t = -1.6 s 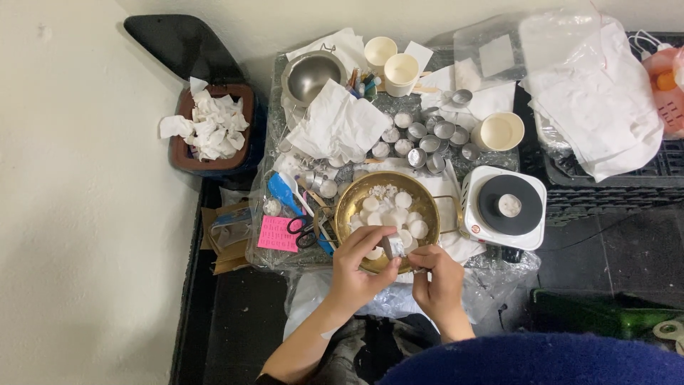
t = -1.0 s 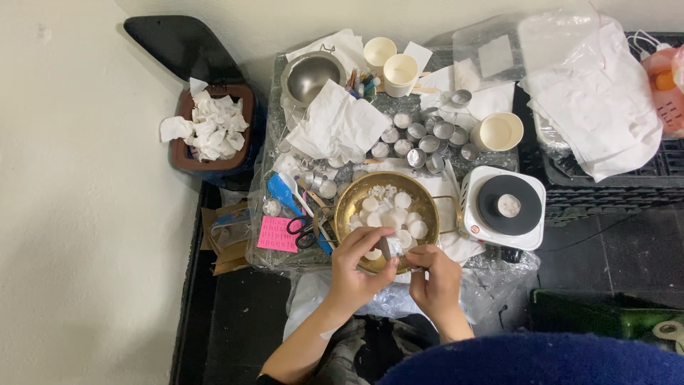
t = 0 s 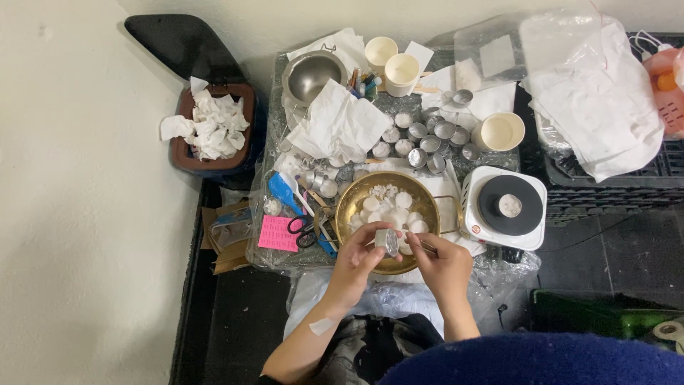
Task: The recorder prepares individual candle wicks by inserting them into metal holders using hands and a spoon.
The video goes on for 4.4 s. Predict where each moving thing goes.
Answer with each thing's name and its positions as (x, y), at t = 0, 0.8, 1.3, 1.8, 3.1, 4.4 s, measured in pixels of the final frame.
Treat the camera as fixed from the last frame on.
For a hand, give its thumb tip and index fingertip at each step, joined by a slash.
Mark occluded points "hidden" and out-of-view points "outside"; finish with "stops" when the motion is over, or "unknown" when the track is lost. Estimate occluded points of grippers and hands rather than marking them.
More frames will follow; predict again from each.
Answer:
tealight candle in metal cup: (387, 242) (389, 239) (386, 236) (369, 228) (337, 219) (385, 242)
metal tweezers: (419, 245) (414, 246) (414, 235) (414, 236) (387, 184) (409, 256)
left hand: (384, 250)/(390, 226) (390, 253)/(386, 228) (386, 247)/(386, 225) (369, 239)/(367, 219) (339, 228)/(335, 210) (386, 261)/(382, 225)
right hand: (410, 237)/(413, 235) (420, 250)/(417, 245) (421, 241)/(411, 230) (402, 239)/(408, 242) (378, 187)/(393, 184) (408, 256)/(409, 249)

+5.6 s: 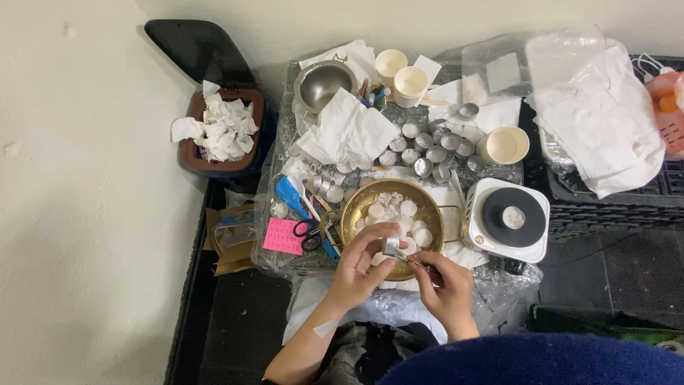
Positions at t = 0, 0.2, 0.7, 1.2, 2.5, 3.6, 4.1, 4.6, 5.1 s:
tealight candle in metal cup: (392, 247) (393, 248) (390, 249) (391, 256) (392, 258) (388, 261) (384, 253) (395, 258) (394, 258)
metal tweezers: (414, 262) (414, 262) (418, 262) (413, 268) (425, 270) (429, 248) (432, 245) (417, 278) (407, 275)
left hand: (393, 261)/(393, 231) (394, 260)/(396, 235) (393, 267)/(392, 231) (394, 272)/(397, 242) (394, 272)/(388, 258) (392, 277)/(377, 248) (372, 261)/(394, 234) (388, 269)/(401, 240) (400, 274)/(401, 240)
right hand: (416, 263)/(417, 256) (415, 264)/(416, 255) (422, 262)/(422, 255) (417, 268)/(415, 261) (429, 270)/(428, 265) (425, 251)/(423, 234) (427, 247)/(425, 229) (411, 276)/(416, 269) (419, 281)/(411, 272)

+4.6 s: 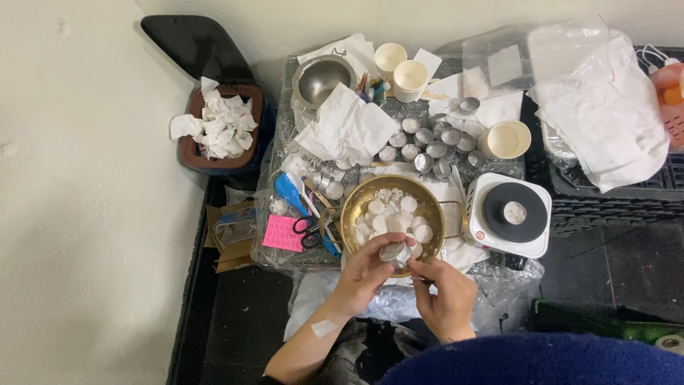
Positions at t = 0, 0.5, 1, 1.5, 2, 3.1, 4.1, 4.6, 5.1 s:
tealight candle in metal cup: (394, 253) (394, 254) (392, 252) (391, 248) (389, 254) (395, 263) (381, 231) (385, 238) (400, 256)
metal tweezers: (417, 273) (407, 270) (407, 268) (410, 259) (411, 273) (413, 276) (440, 247) (411, 259) (428, 266)
left hand: (388, 264)/(401, 235) (400, 269)/(400, 235) (397, 268)/(399, 236) (394, 262)/(399, 234) (392, 268)/(396, 237) (402, 280)/(386, 258) (375, 239)/(380, 218) (389, 254)/(375, 227) (401, 266)/(384, 255)
right hand: (411, 271)/(416, 264) (420, 276)/(411, 267) (413, 276)/(410, 264) (415, 269)/(412, 258) (419, 273)/(415, 267) (419, 271)/(418, 264) (428, 246)/(429, 236) (408, 264)/(410, 258) (404, 269)/(411, 243)

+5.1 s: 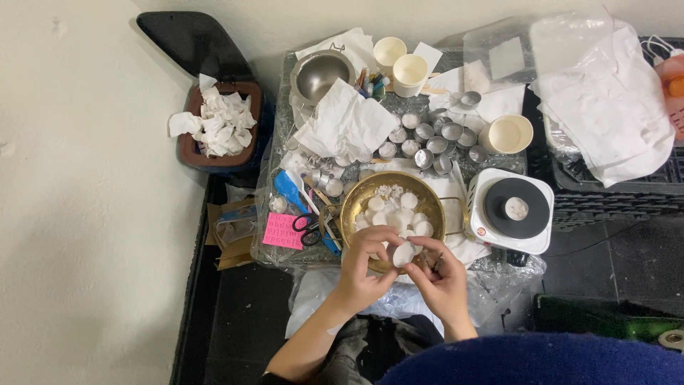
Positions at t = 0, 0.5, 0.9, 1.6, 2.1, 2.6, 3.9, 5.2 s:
tealight candle in metal cup: (401, 253) (489, 231) (544, 215) stops
metal tweezers: (430, 263) (501, 245) (557, 221) (409, 264) (371, 250) hidden (384, 229) (387, 228)
pink-handled needle tool: hidden hidden hidden hidden (389, 271) hidden (552, 220) (547, 223)
left hand: (402, 264)/(385, 253) (391, 259)/(380, 248) (376, 251)/(369, 242) (402, 267)/(407, 259) (363, 242)/(372, 238) (411, 269)/(422, 272) (391, 237)/(393, 224) (392, 235)/(395, 222)
right hand: (405, 267)/(412, 240) (481, 246)/(503, 222) (537, 223)/(561, 207) (403, 271)/(405, 260) (392, 267)/(401, 270) (417, 270)/(418, 269) (578, 228)/(569, 220) (572, 235)/(561, 229)

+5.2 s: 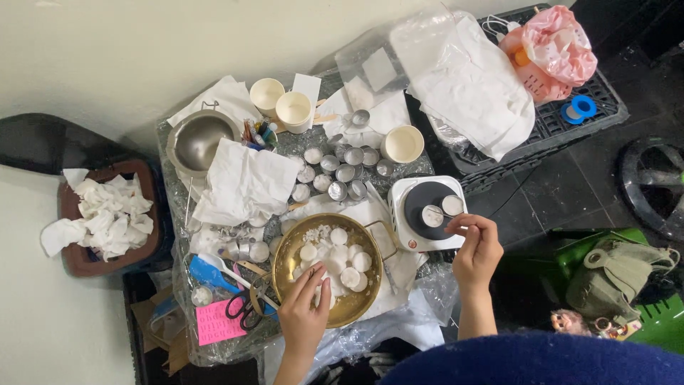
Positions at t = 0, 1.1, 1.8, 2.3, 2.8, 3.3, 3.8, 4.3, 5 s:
metal tweezers: (317, 277) (413, 232) hidden hidden (423, 210) (412, 217) (412, 229) (411, 218) (418, 213)
pink-handled needle tool: (451, 218) (467, 224) (463, 222) (461, 225) (464, 225) (488, 260) (475, 259) (488, 235) (455, 221)
left hand: (325, 281)/(322, 268) (402, 243)/(410, 232) (414, 225)/(416, 219) (414, 223)/(415, 218) (414, 221)/(418, 214) (399, 227)/(408, 213) (400, 240)/(405, 227) (403, 226)/(409, 215) (409, 221)/(411, 218)
right hand: (473, 222)/(463, 220) (491, 223)/(485, 217) (479, 218)/(471, 214) (474, 221)/(467, 219) (487, 227)/(481, 222) (449, 266)/(471, 260) (449, 264)/(460, 259) (494, 236)/(501, 222) (463, 220)/(459, 217)

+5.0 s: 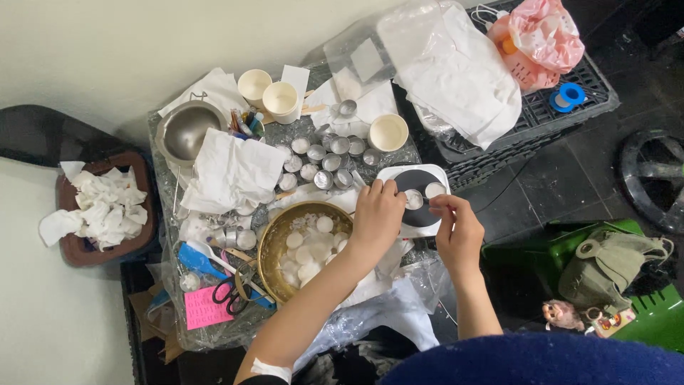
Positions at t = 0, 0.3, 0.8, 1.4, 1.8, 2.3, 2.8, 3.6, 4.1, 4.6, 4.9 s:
metal tweezers: (404, 198) (404, 198) (407, 199) (249, 183) (247, 179) (390, 280) (329, 287) (329, 288) (325, 288) stops
pink-handled needle tool: (438, 204) (438, 204) (442, 205) (438, 226) (446, 252) hidden hidden (454, 255) (456, 246) (453, 255) (451, 258)
white paper tissue: (233, 172) (233, 172) (233, 172) (234, 168) (252, 172) (454, 262) (457, 232) (445, 234) (444, 244) stops
left hand: (395, 206)/(397, 203) (393, 205)/(398, 202) (393, 205)/(396, 199) (262, 199)/(243, 190) (257, 191)/(244, 191) (410, 307)/(407, 277) (358, 300)/(353, 282) (357, 300)/(353, 277) (355, 298)/(351, 276) stops
right hand: (446, 204)/(442, 200) (449, 203)/(446, 201) (455, 204)/(450, 198) (460, 232)/(466, 232) (449, 258)/(448, 247) (453, 278)/(461, 268) (430, 236)/(444, 241) (431, 236)/(449, 243) (447, 236)/(442, 236) (444, 247)/(449, 252) (432, 245)/(437, 243)

